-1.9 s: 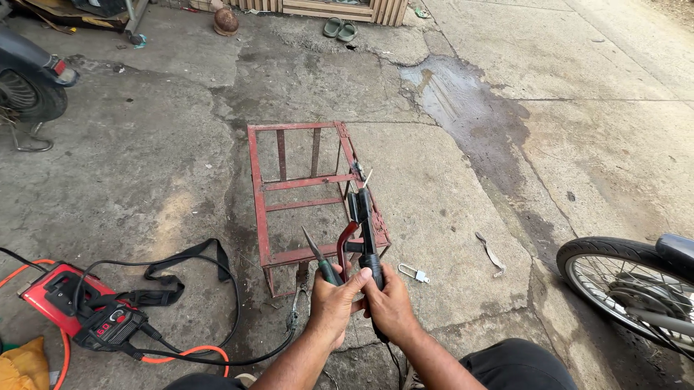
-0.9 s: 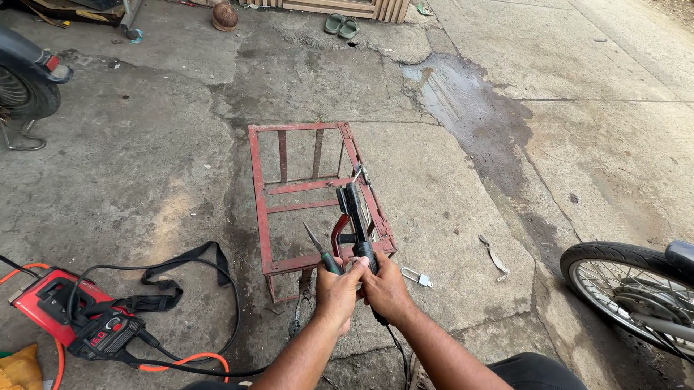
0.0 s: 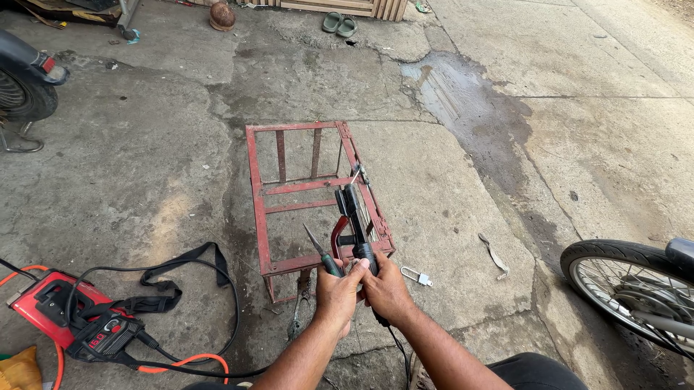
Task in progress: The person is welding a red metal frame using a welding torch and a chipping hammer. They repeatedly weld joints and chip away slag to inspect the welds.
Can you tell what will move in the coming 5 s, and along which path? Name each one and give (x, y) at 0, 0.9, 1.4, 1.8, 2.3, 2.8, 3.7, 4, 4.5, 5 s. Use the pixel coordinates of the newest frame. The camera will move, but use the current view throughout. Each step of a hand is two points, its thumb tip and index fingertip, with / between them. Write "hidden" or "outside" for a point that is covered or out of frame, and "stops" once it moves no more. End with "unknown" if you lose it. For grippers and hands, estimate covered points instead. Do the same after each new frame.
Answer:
black and red welding electrode holder with rod: (360, 231) (361, 231) (361, 230) (442, 253) (384, 234) (360, 231) (360, 231) (360, 231) (435, 247) (387, 230)
green-handled long-nose pliers: (325, 258) (326, 257) (330, 257) (343, 253) (336, 249) (325, 252) (325, 251) (325, 251) (329, 247) (333, 248)
left hand: (362, 262)/(344, 262) (363, 262)/(344, 261) (364, 260)/(350, 262) (371, 262)/(363, 261) (372, 258)/(355, 257) (363, 261)/(341, 257) (362, 259)/(340, 257) (362, 259)/(341, 257) (359, 251)/(352, 251) (370, 256)/(348, 252)
right hand: (358, 263)/(358, 265) (359, 263)/(358, 264) (361, 260)/(359, 263) (453, 248)/(434, 249) (374, 260)/(373, 263) (350, 258)/(353, 261) (352, 258)/(355, 261) (352, 257)/(354, 261) (448, 239)/(427, 240) (376, 253)/(374, 256)

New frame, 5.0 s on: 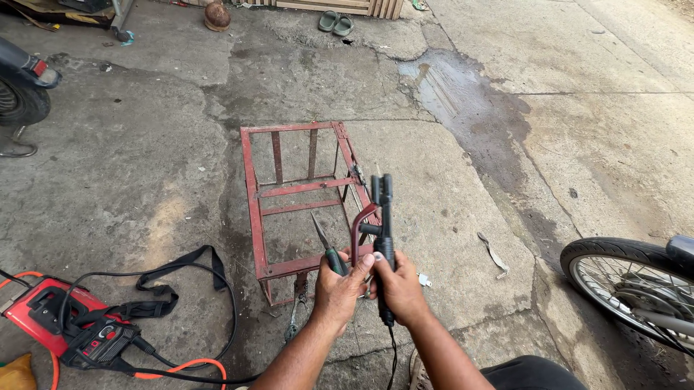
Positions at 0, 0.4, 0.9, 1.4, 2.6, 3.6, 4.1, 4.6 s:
black and red welding electrode holder with rod: (385, 231) (361, 228) (359, 229) (359, 230) (352, 234) stops
right hand: (374, 254)/(372, 258) (352, 256)/(352, 258) (351, 256)/(350, 258) (351, 258)/(351, 259) (351, 264)/(353, 261) stops

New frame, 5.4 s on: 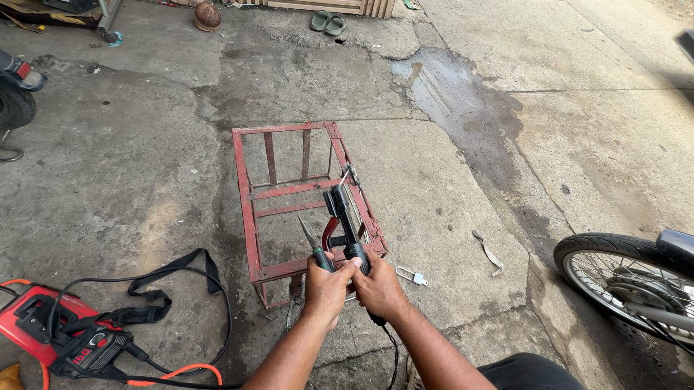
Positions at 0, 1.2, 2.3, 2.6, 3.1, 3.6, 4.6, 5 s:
black and red welding electrode holder with rod: (349, 234) (350, 233) (350, 234) (408, 239) (338, 259) (346, 231) stops
green-handled long-nose pliers: (317, 250) (317, 250) (318, 250) (334, 244) (304, 273) (315, 255) stops
left hand: (355, 260)/(333, 255) (355, 262)/(334, 255) (356, 261)/(336, 254) (364, 256)/(356, 250) (321, 265)/(330, 269) (356, 260)/(335, 260) stops
right hand: (346, 263)/(350, 261) (348, 262)/(352, 258) (349, 263)/(352, 262) (417, 241)/(396, 247) (359, 278)/(357, 250) (348, 261)/(355, 258) stops

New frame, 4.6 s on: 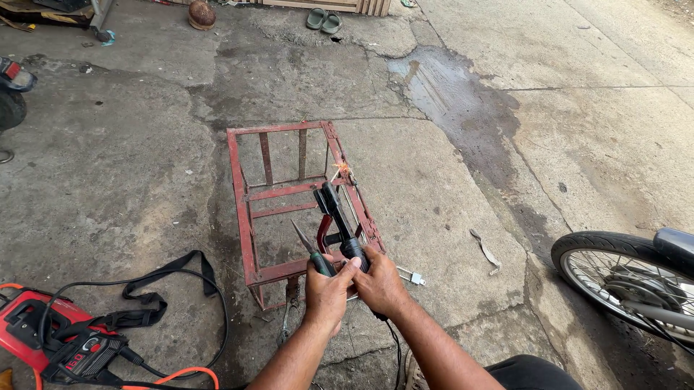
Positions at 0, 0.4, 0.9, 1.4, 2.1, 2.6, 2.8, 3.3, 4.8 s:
black and red welding electrode holder with rod: (346, 232) (347, 231) (347, 231) (416, 237) (345, 233) stops
green-handled long-nose pliers: (314, 255) (315, 253) (315, 254) (328, 249) (314, 258) stops
right hand: (347, 263)/(355, 257) (348, 261)/(355, 262) (348, 261)/(357, 258) (417, 247)/(404, 253) (344, 264)/(345, 260) (344, 264)/(346, 262) (342, 264)/(342, 258) (344, 266)/(344, 259) (346, 265)/(349, 263)

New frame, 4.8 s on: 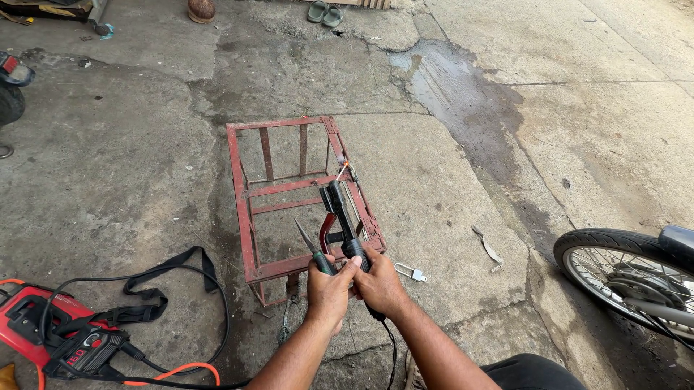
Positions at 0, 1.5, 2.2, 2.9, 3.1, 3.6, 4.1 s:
black and red welding electrode holder with rod: (347, 232) (449, 228) (349, 236) stops
left hand: (354, 259)/(335, 257) (334, 263)/(342, 267) (354, 261)/(336, 262) stops
right hand: (346, 262)/(349, 260) (460, 219)/(438, 217) (350, 269)/(354, 262) (347, 267)/(352, 262) (346, 266)/(346, 262) (348, 267)/(351, 266) (349, 267)/(353, 266)

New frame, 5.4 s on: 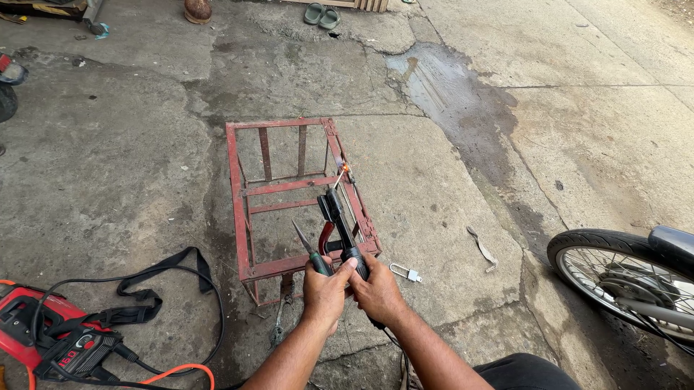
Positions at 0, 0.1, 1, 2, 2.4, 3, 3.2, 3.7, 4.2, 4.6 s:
black and red welding electrode holder with rod: (346, 237) (346, 237) (388, 242) (345, 237) stops
left hand: (350, 261)/(332, 259) (350, 261)/(332, 259) (352, 256)/(345, 257) (352, 263)/(335, 260) (352, 261)/(334, 259) (353, 261)/(342, 254) (353, 259)/(339, 255) (353, 259)/(336, 257) (354, 259)/(338, 258) (355, 261)/(346, 253)
right hand: (346, 266)/(351, 266) (346, 266)/(351, 266) (397, 248)/(379, 258) (348, 268)/(355, 270) (347, 264)/(354, 264) (346, 266)/(347, 257) (346, 264)/(347, 258) (350, 263)/(356, 261) (350, 263)/(354, 266) (348, 264)/(348, 262)

